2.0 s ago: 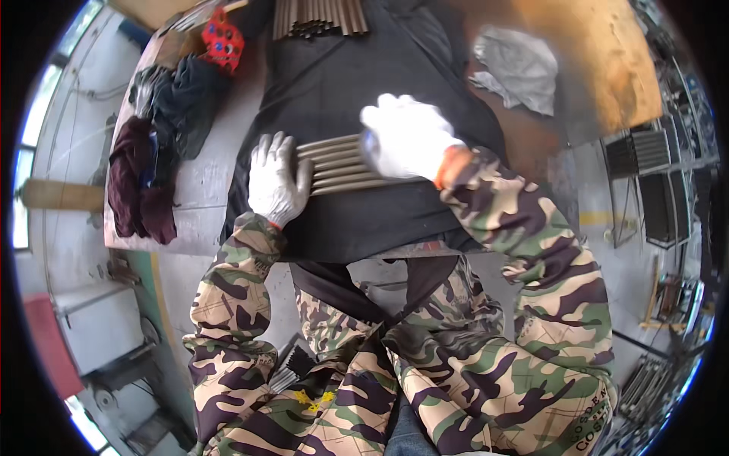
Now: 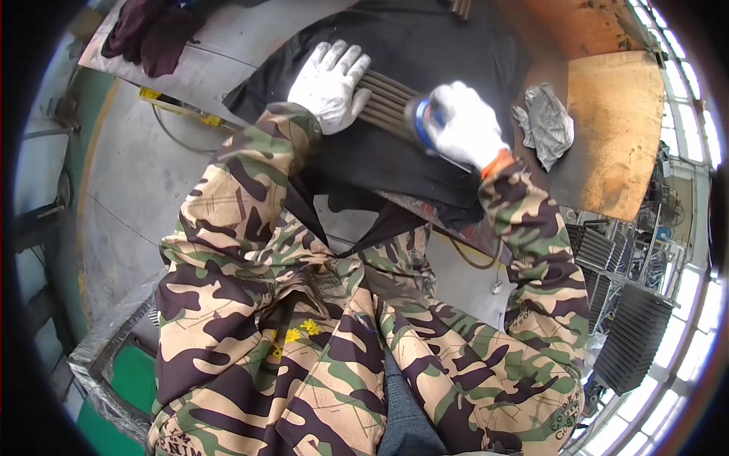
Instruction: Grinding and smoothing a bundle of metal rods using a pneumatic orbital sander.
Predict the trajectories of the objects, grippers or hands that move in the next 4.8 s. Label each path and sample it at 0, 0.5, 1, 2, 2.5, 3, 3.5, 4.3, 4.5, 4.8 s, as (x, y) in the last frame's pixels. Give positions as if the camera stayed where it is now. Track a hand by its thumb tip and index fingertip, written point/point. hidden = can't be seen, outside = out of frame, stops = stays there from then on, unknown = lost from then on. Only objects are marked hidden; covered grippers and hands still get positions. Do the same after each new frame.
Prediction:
blue pneumatic orbital sander: (427, 122) (433, 109) (434, 107) (465, 128) (466, 138) (464, 126) (463, 127) (431, 102) (428, 112) (455, 124)
left hand: (361, 88)/(363, 54) (372, 82)/(372, 51) (374, 76)/(373, 46) (369, 69)/(370, 41) (371, 68)/(372, 40) (369, 73)/(370, 43) (368, 86)/(371, 55) (374, 85)/(368, 47) stops
right hand: (436, 110)/(440, 96) (434, 103)/(441, 88) (438, 97)/(444, 85) (470, 120)/(478, 108) (474, 124)/(481, 113) (470, 116)/(475, 106) (468, 120)/(471, 109) (423, 102)/(438, 60) (422, 114)/(437, 66) (447, 128)/(459, 88)

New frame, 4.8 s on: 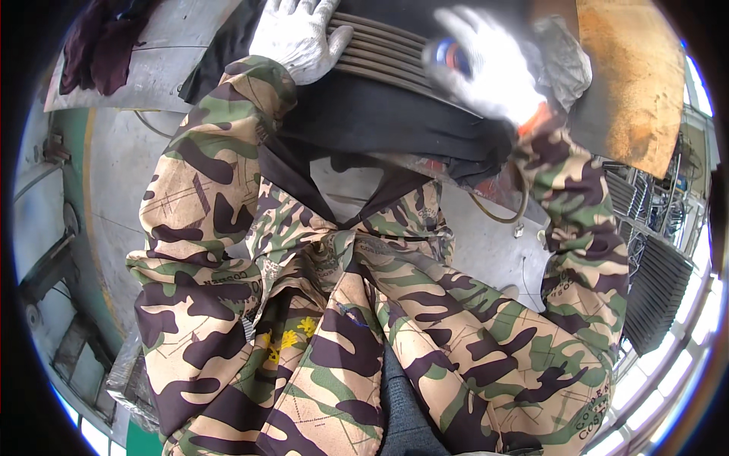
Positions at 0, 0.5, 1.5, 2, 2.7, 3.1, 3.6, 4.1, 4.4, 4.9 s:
blue pneumatic orbital sander: (448, 59) (465, 60) (446, 70) (454, 86) (401, 61) (399, 49) (402, 42) (415, 39) (422, 40) (427, 42)
bundle of metal rods: (376, 51) (382, 53) (375, 47) (380, 50) (358, 45) (352, 36) (355, 45) (368, 37) (372, 39) (375, 39)
left hand: (342, 27)/outside (339, 21)/outside (345, 19)/outside (341, 10)/outside (333, 20)/outside (344, 1)/outside outside outside outside (371, 1)/outside
right hand: (438, 65)/(445, 17) (451, 74)/(461, 23) (457, 56)/(463, 42) (463, 78)/(468, 64) (410, 45)/(416, 31) (406, 33)/(410, 16) (415, 31)/(420, 15) (416, 22)/(422, 6) (426, 24)/(429, 9) (431, 28)/(435, 14)

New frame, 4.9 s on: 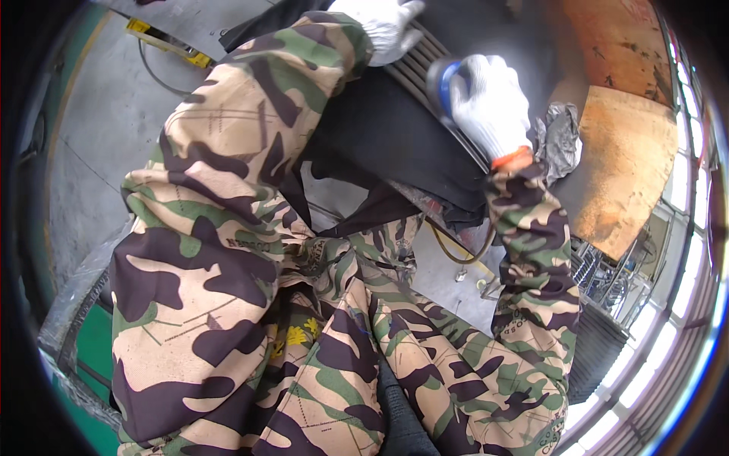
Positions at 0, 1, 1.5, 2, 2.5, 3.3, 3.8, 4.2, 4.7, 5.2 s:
blue pneumatic orbital sander: (449, 88) (460, 97) (502, 111) (514, 115) (505, 127) (483, 128) (474, 125) (461, 120) (458, 102) (452, 87)
bundle of metal rods: (415, 67) (416, 74) (436, 74) (436, 74) (436, 74) (432, 91) (432, 83) (434, 83) (432, 79) (426, 70)
left hand: (417, 31)/outside (395, 34)/(396, 1) (431, 119)/(431, 107) (493, 154)/(489, 153) (482, 162)/(479, 159) (417, 73)/(425, 40) (429, 56)/(428, 40) (432, 53)/(430, 31) (425, 56)/(436, 33) (414, 38)/(420, 10)
right hand: (459, 77)/(467, 66) (462, 88)/(472, 66) (515, 113)/(525, 95) (522, 120)/(534, 98) (515, 131)/(527, 110) (491, 123)/(501, 109) (483, 118)/(494, 108) (474, 106)/(482, 96) (469, 91)/(478, 83) (462, 72)/(472, 63)

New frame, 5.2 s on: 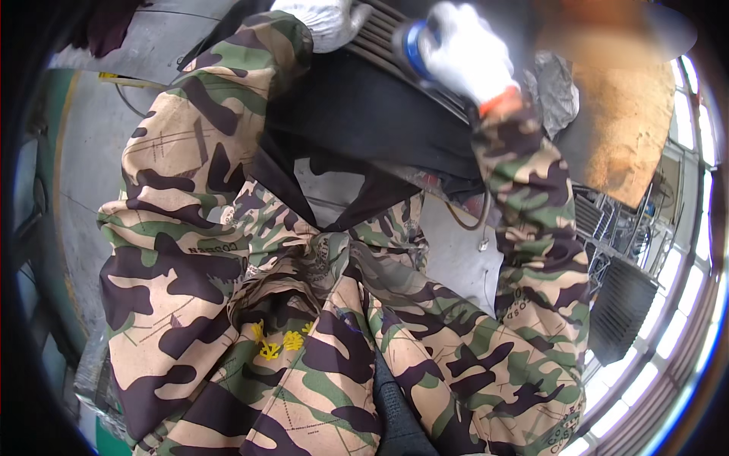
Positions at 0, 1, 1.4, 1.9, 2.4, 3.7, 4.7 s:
blue pneumatic orbital sander: (417, 49) (406, 39) (392, 42) (402, 49) (407, 34) (413, 41) (461, 94)
bundle of metal rods: (378, 40) (368, 41) (366, 37) (381, 39) (381, 55) (388, 61) (407, 63)
left hand: (362, 8)/outside (350, 14)/outside (343, 14)/outside (350, 15)/outside (341, 20)/outside (353, 21)/outside (355, 14)/outside
right hand: (423, 30)/(433, 18) (417, 20)/(431, 11) (409, 14)/(422, 8) (421, 27)/(430, 22) (422, 19)/(429, 15) (427, 26)/(433, 20) (474, 87)/(483, 83)

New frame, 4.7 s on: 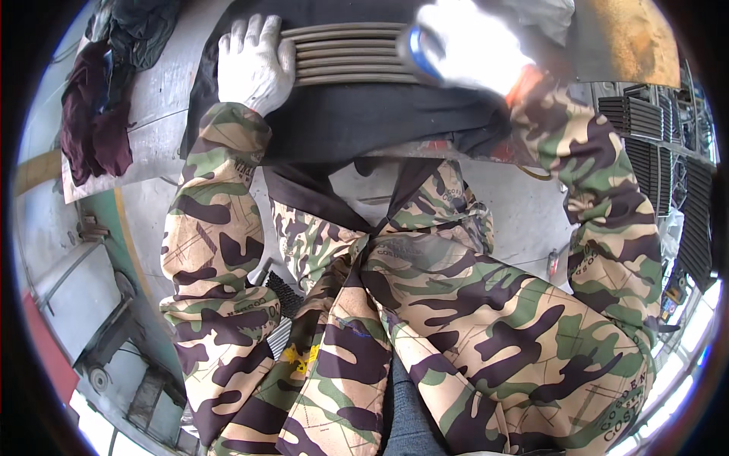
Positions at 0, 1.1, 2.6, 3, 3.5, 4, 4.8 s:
blue pneumatic orbital sander: (421, 51) (351, 34) (335, 55) (326, 42) (349, 53) (327, 50) (339, 56)
bundle of metal rods: (351, 54) (312, 68) (299, 63) (300, 71) (313, 67) (302, 78) (304, 62)
left hand: (287, 39)/(277, 14) (280, 59)/(268, 31) (295, 46)/(289, 21) (291, 47)/(290, 22) (301, 49)/(304, 23) (284, 62)/(284, 35) (290, 39)/(279, 18)
right hand: (429, 37)/(437, 28) (355, 24)/(355, 10) (332, 37)/(338, 23) (326, 25)/(333, 12) (351, 31)/(359, 19) (325, 34)/(332, 20) (331, 37)/(338, 23)

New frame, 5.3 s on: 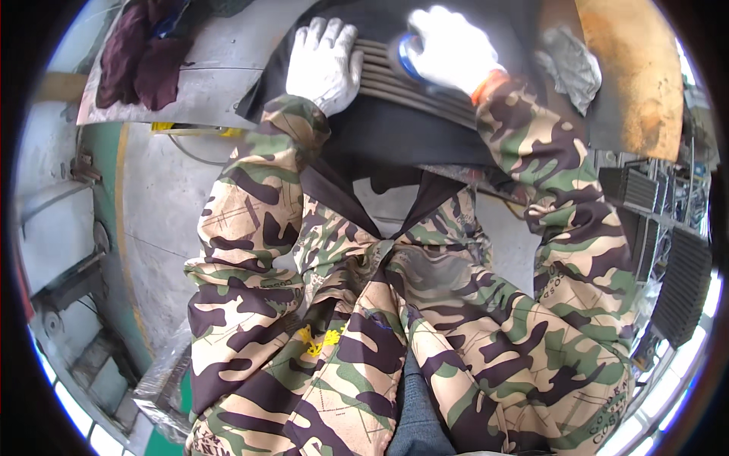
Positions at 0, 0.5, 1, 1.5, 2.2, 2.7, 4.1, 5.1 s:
blue pneumatic orbital sander: (411, 56) (482, 46) (480, 51) (463, 57) (449, 70) (433, 53) (426, 61) (423, 76)
bundle of metal rods: (384, 75) (331, 65) (331, 65) (331, 65) (331, 65) (331, 65) (331, 65) (373, 66)
left hand: (345, 51)/(342, 28) (408, 105)/(411, 93) (486, 95)/(490, 100) (464, 99)/(466, 101) (425, 150)/(425, 145) (459, 98)/(450, 92) (453, 115)/(445, 109) (364, 49)/(350, 20)
right hand: (402, 40)/(403, 26) (474, 26)/(474, 19) (497, 30)/(487, 19) (482, 34)/(472, 29) (449, 52)/(456, 42) (435, 38)/(447, 26) (433, 47)/(446, 35) (425, 58)/(433, 47)

